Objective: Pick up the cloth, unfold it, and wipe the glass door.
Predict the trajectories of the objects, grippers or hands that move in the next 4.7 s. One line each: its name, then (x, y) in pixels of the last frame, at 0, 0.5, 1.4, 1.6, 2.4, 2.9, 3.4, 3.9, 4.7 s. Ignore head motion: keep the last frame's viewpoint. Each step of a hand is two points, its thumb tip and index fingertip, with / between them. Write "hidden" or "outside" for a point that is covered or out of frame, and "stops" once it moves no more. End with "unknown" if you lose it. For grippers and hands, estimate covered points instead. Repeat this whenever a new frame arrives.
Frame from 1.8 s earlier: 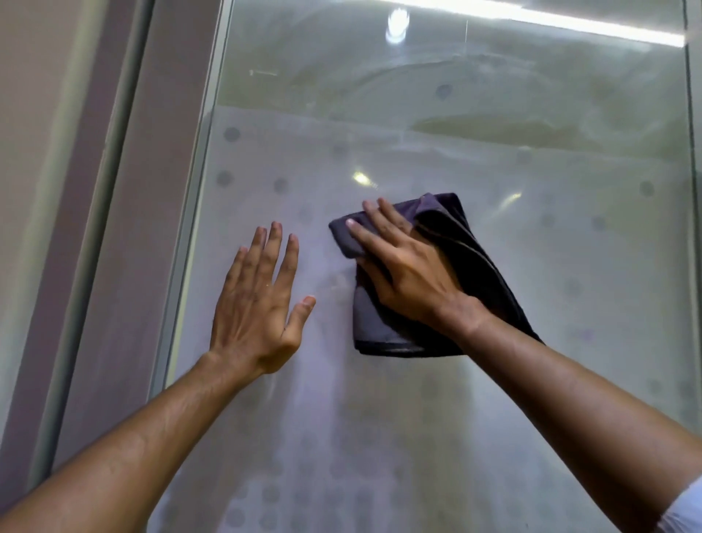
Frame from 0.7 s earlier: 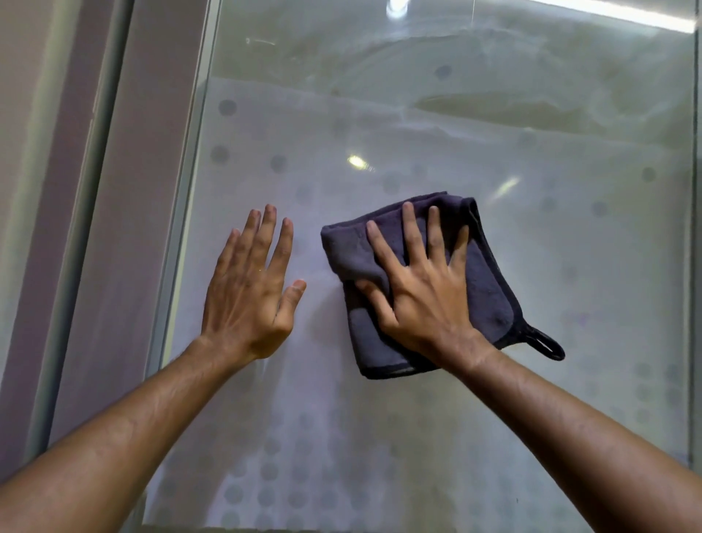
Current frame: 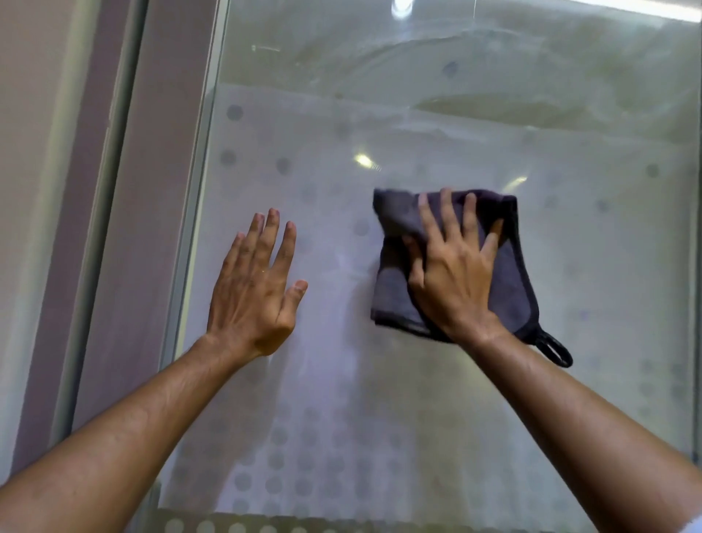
dark purple cloth: (452, 267) (448, 320) (451, 265) (531, 236) (493, 326) (426, 320) (623, 360) (610, 398) (591, 333)
left hand: (301, 281)/(286, 219) (303, 296)/(287, 234) (293, 300)/(277, 240) (293, 300)/(276, 239) (292, 305)/(274, 244) (293, 306)/(275, 243) (308, 308)/(287, 243) (312, 304)/(289, 244) (314, 307)/(292, 242)
right hand: (408, 241)/(420, 198) (412, 306)/(413, 262) (406, 244)/(412, 201) (500, 205)/(523, 170) (455, 312)/(459, 260) (393, 304)/(398, 253) (606, 324)/(640, 300) (583, 371)/(605, 322) (549, 305)/(580, 270)

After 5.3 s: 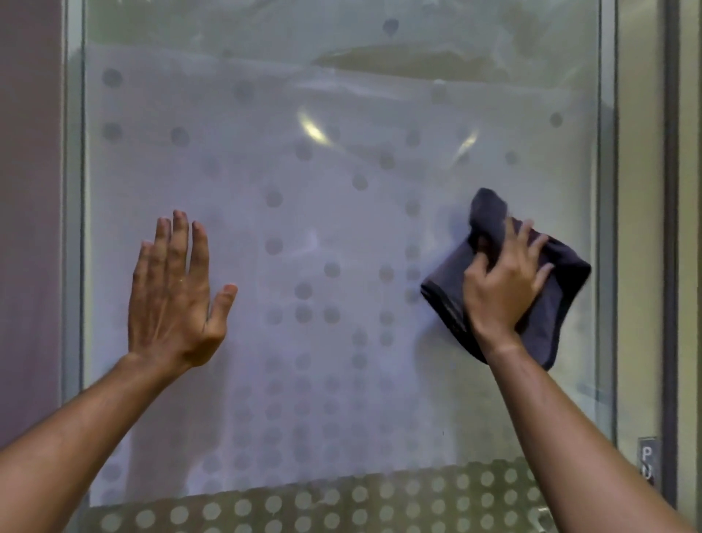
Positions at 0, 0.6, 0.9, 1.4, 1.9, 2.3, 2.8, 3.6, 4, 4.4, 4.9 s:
dark purple cloth: (507, 281) (407, 267) (364, 292) (362, 307) (373, 310) (379, 311) (378, 361) outside outside outside outside
left hand: (229, 285)/(194, 220) (229, 286)/(195, 220) (233, 282)/(197, 220) (300, 242)/(290, 221) (309, 262)/(283, 246) (296, 263)/(284, 248) (308, 292)/(303, 287) (492, 458)/(479, 447) outside outside outside
right hand: (467, 262)/(494, 219) (366, 265)/(371, 204) (304, 292)/(325, 224) (363, 260)/(354, 192) (393, 233)/(384, 199) (385, 228)/(388, 211) (416, 297)/(424, 288) (671, 508)/(666, 480) outside outside outside

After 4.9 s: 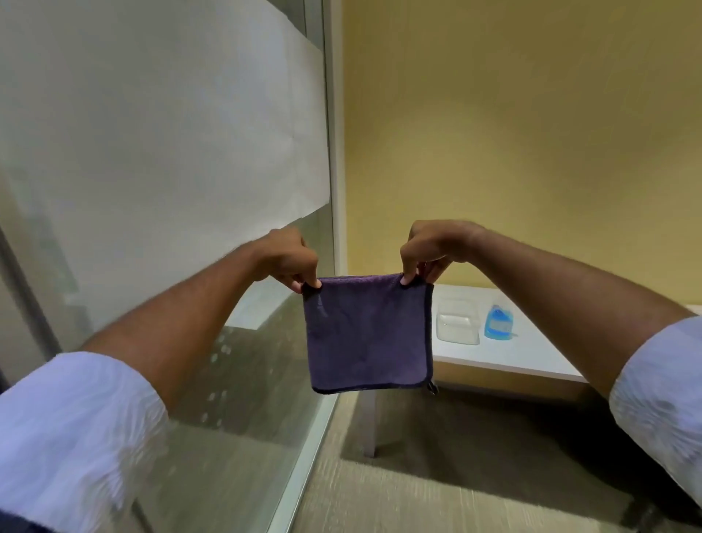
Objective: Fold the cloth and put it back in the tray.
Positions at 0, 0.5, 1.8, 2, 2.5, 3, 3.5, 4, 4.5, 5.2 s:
dark purple cloth: (369, 333) (422, 297) (452, 247) (457, 243) (470, 231) (471, 229) (468, 227) (472, 229) (470, 225) (465, 223)
left hand: (314, 283)/(308, 281) (384, 260)/(383, 257) (434, 228)/(438, 227) (440, 223)/(446, 224) (460, 211)/(467, 209) (464, 209)/(469, 206) (465, 209)/(467, 201) (464, 214)/(464, 210) (459, 204)/(460, 204) (439, 212)/(441, 207)
right hand: (406, 280)/(411, 274) (457, 261)/(461, 257) (474, 231)/(459, 237) (478, 223)/(464, 229) (476, 212)/(474, 206) (475, 213)/(470, 211) (468, 218)/(466, 209) (471, 218)/(473, 200) (472, 225)/(471, 216) (479, 235)/(478, 232)

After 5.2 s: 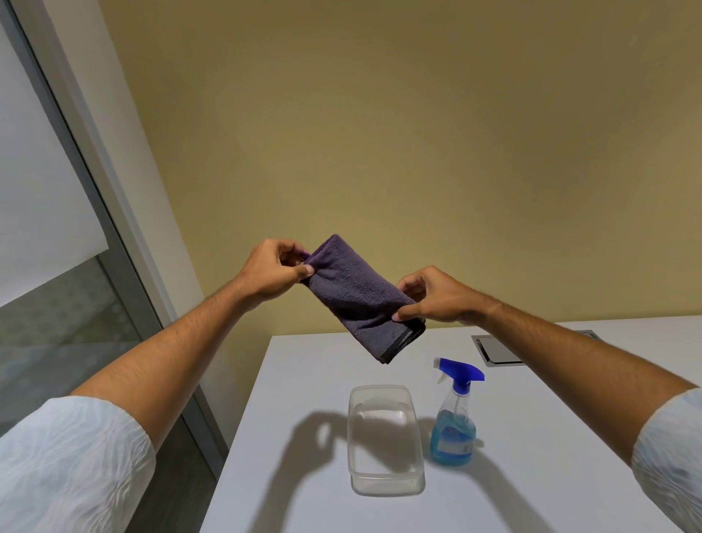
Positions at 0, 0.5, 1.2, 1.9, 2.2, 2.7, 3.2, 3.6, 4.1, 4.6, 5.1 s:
dark purple cloth: (362, 298) (367, 332) (375, 354) (363, 371) (375, 378) (382, 394) (381, 401) (384, 410) stops
left hand: (307, 272)/(310, 261) (322, 322)/(324, 311) (327, 338)/(329, 333) (341, 369)/(339, 368) (362, 376)/(358, 375) (365, 397)/(365, 394) (366, 406)/(363, 402) (378, 405)/(363, 367) (379, 422)/(362, 378) (429, 450)/(404, 401) (443, 433)/(427, 408)
right hand: (396, 318)/(394, 307) (393, 324)/(387, 315) (404, 342)/(403, 333) (392, 365)/(390, 366) (399, 376)/(400, 381) (400, 393)/(400, 390) (395, 401)/(401, 395) (377, 404)/(397, 371) (382, 422)/(400, 386) (437, 464)/(444, 429) (468, 437)/(474, 410)

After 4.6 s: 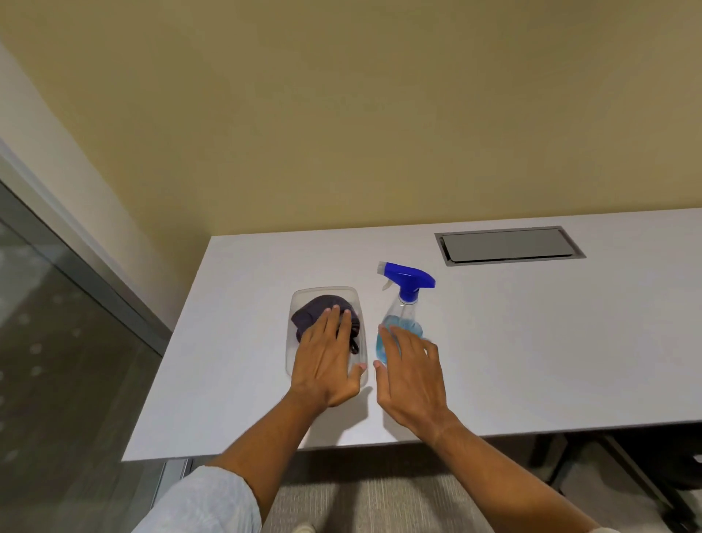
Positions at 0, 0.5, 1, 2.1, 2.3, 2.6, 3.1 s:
blue spray bottle: (403, 315) (403, 315) (401, 316) (358, 274) (333, 286) (317, 320) (318, 338)
left hand: (368, 358)/(345, 308) (387, 339)/(373, 313) (387, 336)/(381, 319) (341, 301)/(336, 281) (318, 314)/(313, 294) (304, 341)/(300, 323) (305, 358)/(301, 341)
right hand: (375, 371)/(386, 337) (413, 341)/(423, 313) (409, 338)/(414, 315) (368, 301)/(372, 272) (343, 314)/(347, 284) (328, 343)/(330, 318) (330, 360)/(333, 333)

